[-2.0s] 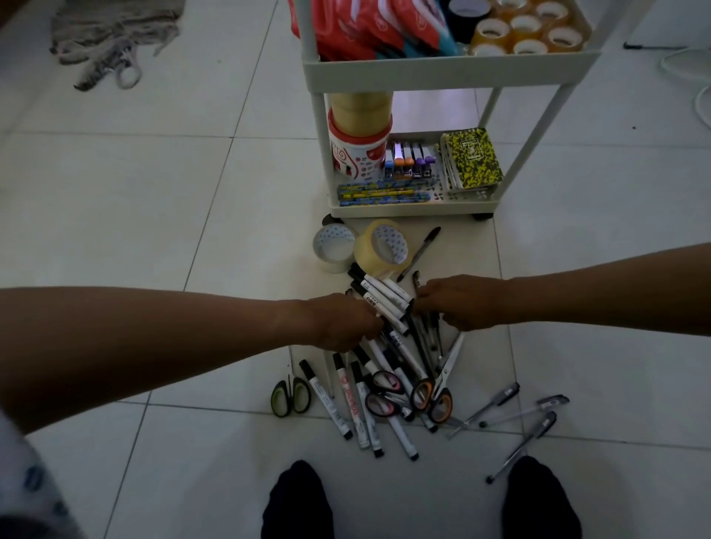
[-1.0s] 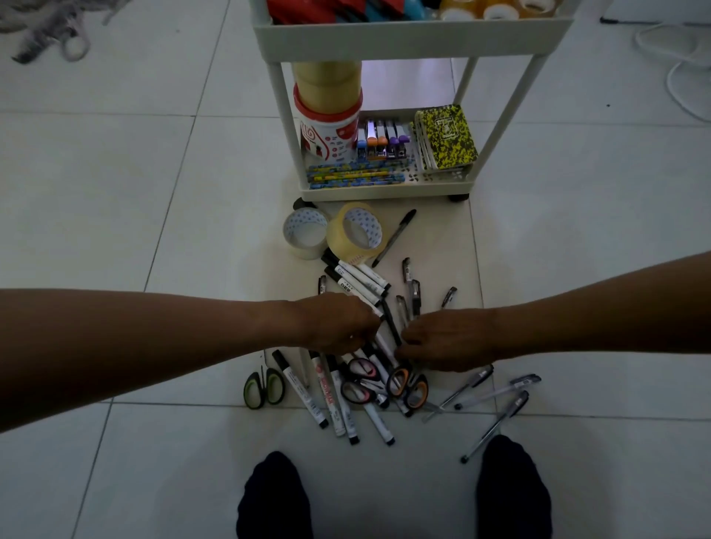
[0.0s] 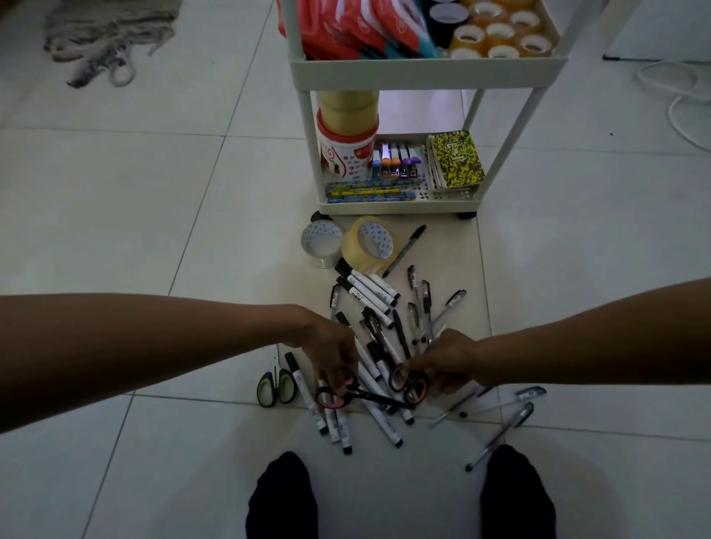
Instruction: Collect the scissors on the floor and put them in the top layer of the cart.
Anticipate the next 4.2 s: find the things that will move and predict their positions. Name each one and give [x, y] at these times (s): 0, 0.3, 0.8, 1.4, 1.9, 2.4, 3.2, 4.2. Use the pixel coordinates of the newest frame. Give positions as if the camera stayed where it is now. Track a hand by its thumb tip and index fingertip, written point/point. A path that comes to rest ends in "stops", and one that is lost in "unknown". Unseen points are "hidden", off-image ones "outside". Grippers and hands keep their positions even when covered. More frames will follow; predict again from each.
orange and black scissors: [413, 378] [413, 377] [399, 357] [406, 352] [400, 343] [403, 344] [393, 311] outside
pink and black scissors: [353, 392] [337, 365] [367, 343] [376, 360] [374, 347] [375, 347] [364, 313] outside
green and black scissors: [277, 380] [277, 380] [277, 380] [277, 380] [279, 381] [281, 382] [305, 322] outside
left hand: [342, 389]/[350, 379] [320, 373]/[328, 368] [357, 350]/[364, 341] [350, 348]/[336, 361] [273, 377]/[264, 366] [284, 363]/[270, 367] [319, 308]/[313, 310] outside
right hand: [402, 369]/[426, 367] [398, 368]/[422, 350] [396, 338]/[399, 347] [378, 340]/[385, 346] [377, 329]/[384, 331] [382, 328]/[390, 328] [372, 294]/[383, 282] outside

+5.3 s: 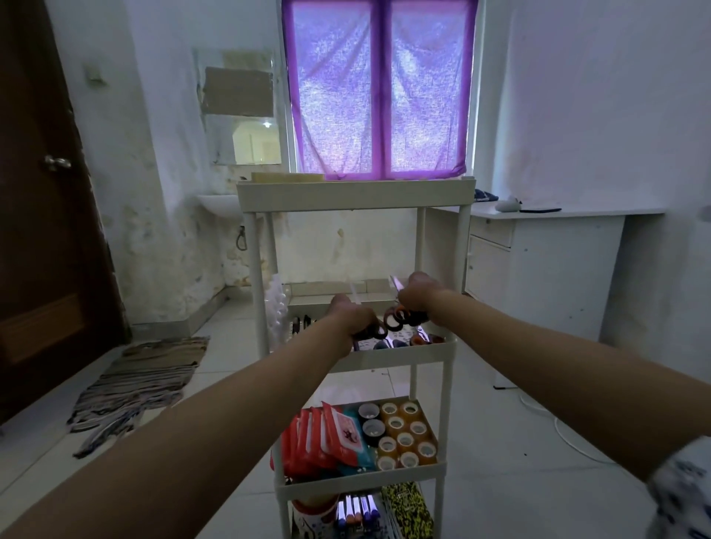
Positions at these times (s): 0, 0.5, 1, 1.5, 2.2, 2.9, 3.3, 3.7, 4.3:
orange and black scissors: [409, 311] [417, 331] [426, 325] [429, 329] stops
pink and black scissors: [394, 316] [402, 332] [406, 332] stops
green and black scissors: [370, 325] [374, 329] [384, 328] [391, 333] [399, 333] [393, 331] [391, 333] [387, 337] [387, 337]
left hand: [376, 326]/[360, 311] [385, 332]/[381, 328] [385, 330]/[379, 326] [395, 325]/[384, 321] [406, 330]/[392, 327] [410, 332]/[392, 331] [380, 326]/[388, 329] [362, 318]/[383, 316] [375, 433]/[389, 437]
right hand: [400, 292]/[405, 293] [412, 316]/[413, 323] [412, 295]/[414, 295] [412, 301]/[413, 298] [410, 316]/[417, 311] [406, 321]/[416, 317] [408, 302]/[415, 308] [406, 304]/[405, 300] [390, 423]/[401, 429]

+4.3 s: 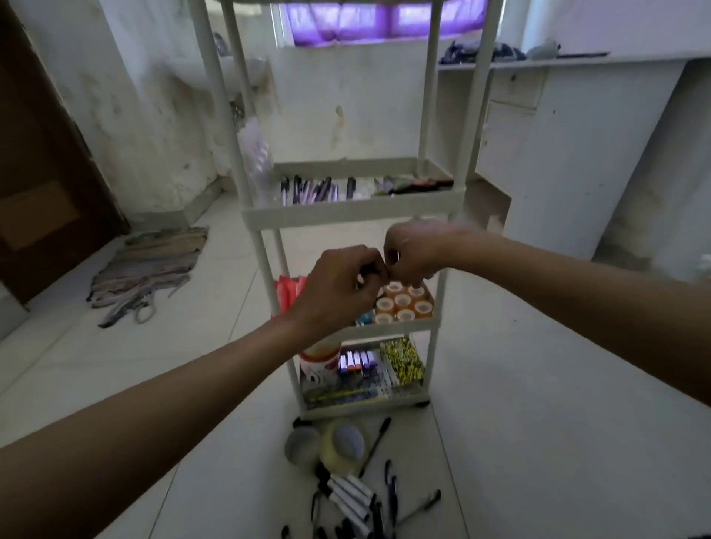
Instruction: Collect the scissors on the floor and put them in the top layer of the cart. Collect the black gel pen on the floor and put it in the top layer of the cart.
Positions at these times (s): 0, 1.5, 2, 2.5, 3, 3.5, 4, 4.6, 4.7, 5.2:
bunch of black gel pens: [390, 498] [390, 498] [378, 530] [380, 536] [383, 532] [388, 525] [403, 482] [378, 461] [385, 469] outside
pair of clear gel pens: [315, 509] [315, 509] [309, 524] [308, 531] [309, 525] [314, 522] [308, 508] [307, 504] [308, 512] outside
dark black-capped pen: [375, 445] [375, 445] [375, 445] [375, 445] [375, 445] [375, 445] [375, 445] [380, 449] [386, 457] hidden
left hand: [371, 276]/[385, 280] [301, 534]/[272, 524] [336, 531]/[307, 531] [323, 538]/outside [324, 510]/[308, 525] [329, 527]/[315, 530] [319, 502]/[305, 508] [324, 501]/[323, 516] [326, 512]/[325, 528] outside
right hand: [387, 270]/[399, 277] [398, 506]/[410, 502] [368, 529]/[408, 456] outside/[401, 471] [377, 536]/[396, 520] [375, 520]/[388, 507] [397, 462]/[406, 458] [369, 445]/[382, 447] [373, 450]/[389, 455] [449, 531]/outside

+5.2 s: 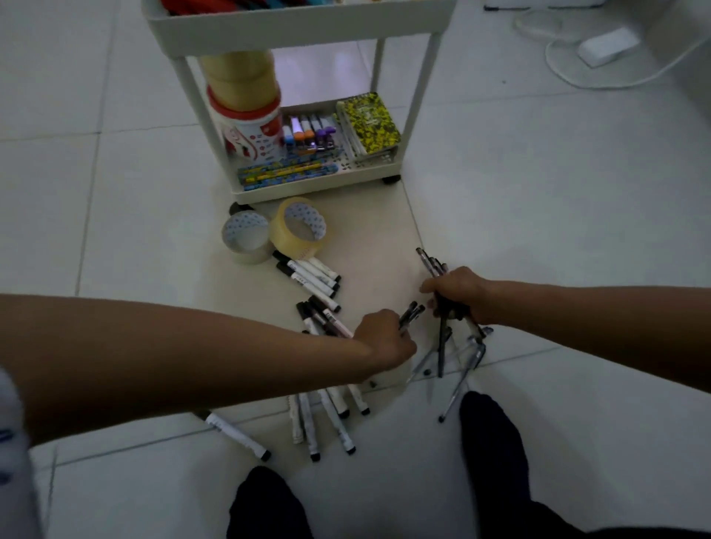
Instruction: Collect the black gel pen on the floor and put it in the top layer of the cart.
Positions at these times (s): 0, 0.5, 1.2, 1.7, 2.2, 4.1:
bunch of black gel pens: [447, 300] [505, 361] [452, 326] [431, 323] [422, 315] [385, 234]
pair of clear gel pens: [407, 319] [436, 313] [414, 288] [416, 307] [413, 309] hidden
clear gel pen with black cap: [430, 355] [431, 351] [417, 322] [423, 327] hidden hidden
clear gel pen with black cap: [467, 346] [464, 350] [439, 323] hidden hidden hidden
clear gel pen with black cap: [463, 381] [463, 381] [446, 328] hidden hidden hidden
left hand: [412, 338]/[397, 340] [441, 348]/[427, 330] [414, 294]/[403, 304] [409, 330]/[412, 331] [390, 310]/[395, 314] unknown
right hand: [421, 293]/[431, 300] [472, 351]/[498, 359] [429, 312]/[456, 316] [408, 307]/[431, 317] [403, 324]/[420, 312] [359, 239]/[375, 219]

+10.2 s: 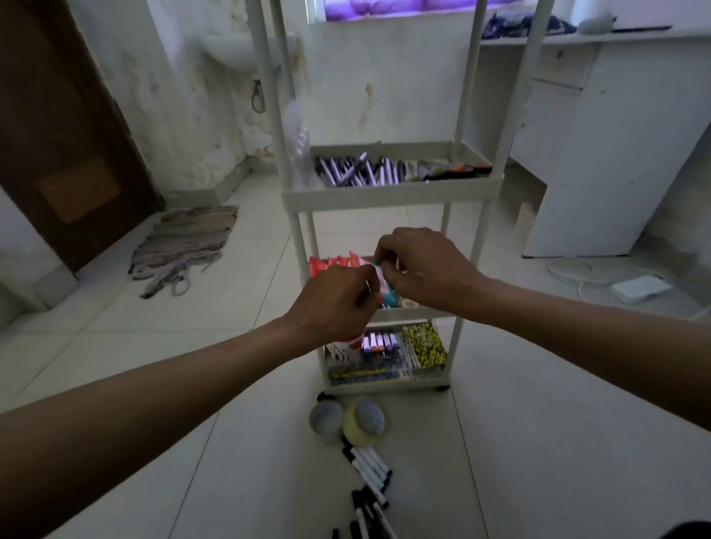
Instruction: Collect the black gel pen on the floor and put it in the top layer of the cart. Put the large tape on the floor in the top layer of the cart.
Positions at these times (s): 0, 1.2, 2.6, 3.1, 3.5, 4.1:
large yellowish tape roll: [364, 422] [362, 421] [402, 413] [401, 408] [348, 98] outside
large whitish clear tape roll: [327, 419] [327, 419] [356, 413] [334, 395] [193, 80] hidden
left hand: [374, 290]/[374, 291] [314, 447]/[303, 417] [367, 409]/[356, 404] [350, 394]/[335, 404] [273, 153]/[251, 222] outside
right hand: [387, 263]/[382, 266] [379, 441]/[381, 400] [396, 429]/[404, 394] [392, 421]/[422, 385] [326, 127]/[377, 132] outside

